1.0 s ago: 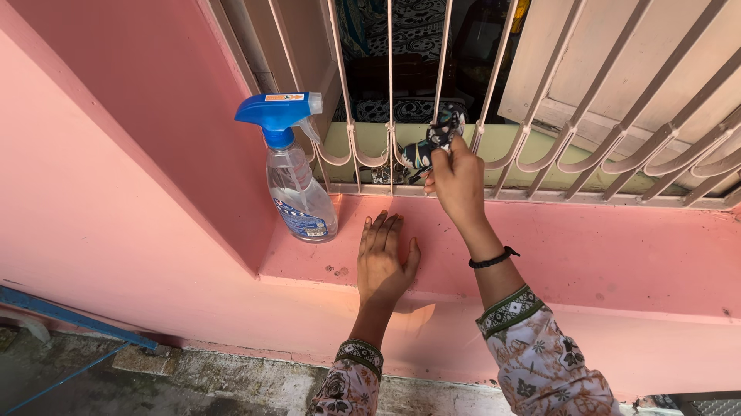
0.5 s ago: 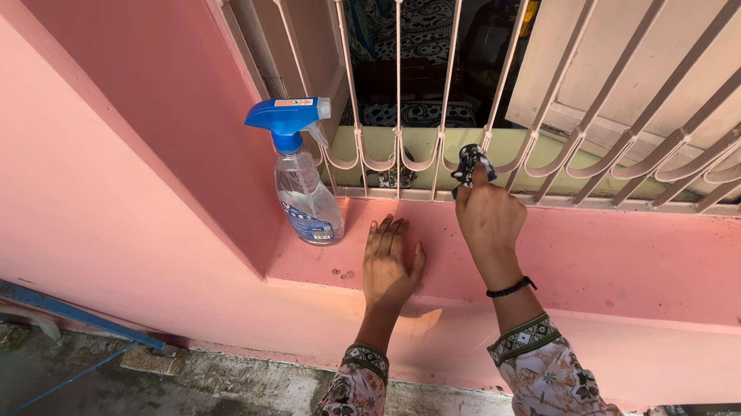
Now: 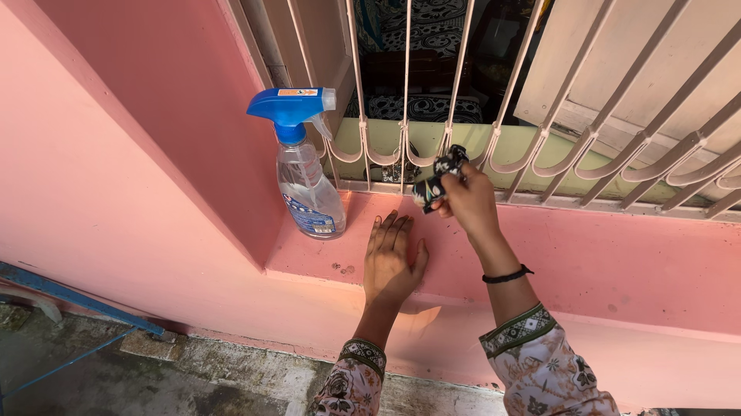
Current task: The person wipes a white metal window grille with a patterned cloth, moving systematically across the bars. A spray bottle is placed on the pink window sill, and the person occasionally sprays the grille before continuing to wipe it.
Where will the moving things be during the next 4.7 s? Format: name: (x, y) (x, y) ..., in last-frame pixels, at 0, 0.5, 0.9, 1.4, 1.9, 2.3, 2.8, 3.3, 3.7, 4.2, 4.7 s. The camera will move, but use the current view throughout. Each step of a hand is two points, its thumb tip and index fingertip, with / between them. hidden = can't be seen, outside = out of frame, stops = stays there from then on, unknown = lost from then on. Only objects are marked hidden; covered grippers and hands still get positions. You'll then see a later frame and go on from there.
dark patterned cloth: (441, 176) (435, 163) (401, 161) (394, 167) (395, 165) (370, 162) (392, 167) (470, 185) (516, 147) (514, 167) (497, 150)
left hand: (420, 239)/(409, 220) (421, 241)/(408, 221) (421, 241)/(409, 220) (424, 245)/(406, 223) (429, 251)/(408, 230) (422, 249)/(408, 225) (425, 254)/(408, 233) (417, 241)/(409, 229) stops
right hand: (448, 176)/(446, 174) (422, 187)/(438, 148) (408, 160)/(412, 139) (393, 183)/(400, 149) (384, 185)/(395, 168) (375, 162)/(384, 128) (387, 191)/(396, 151) (481, 198)/(482, 166) (530, 164)/(525, 150) (527, 184)/(517, 165) (494, 172)/(498, 146)

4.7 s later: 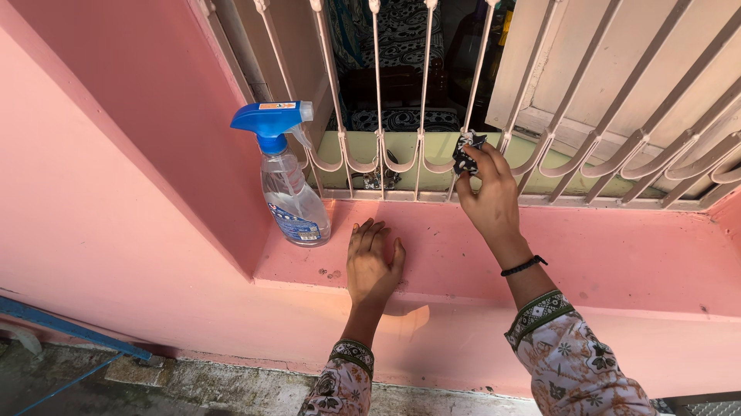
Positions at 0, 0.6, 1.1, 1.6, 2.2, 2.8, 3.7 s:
dark patterned cloth: (468, 153) (469, 137) (468, 159) (479, 143) (492, 125) (501, 138) (476, 164)
right hand: (467, 174)/(469, 149) (471, 152)/(475, 127) (475, 179)/(471, 162) (494, 170)/(481, 143) (494, 145)/(496, 126) (509, 140)/(507, 158) (471, 170)/(479, 164)

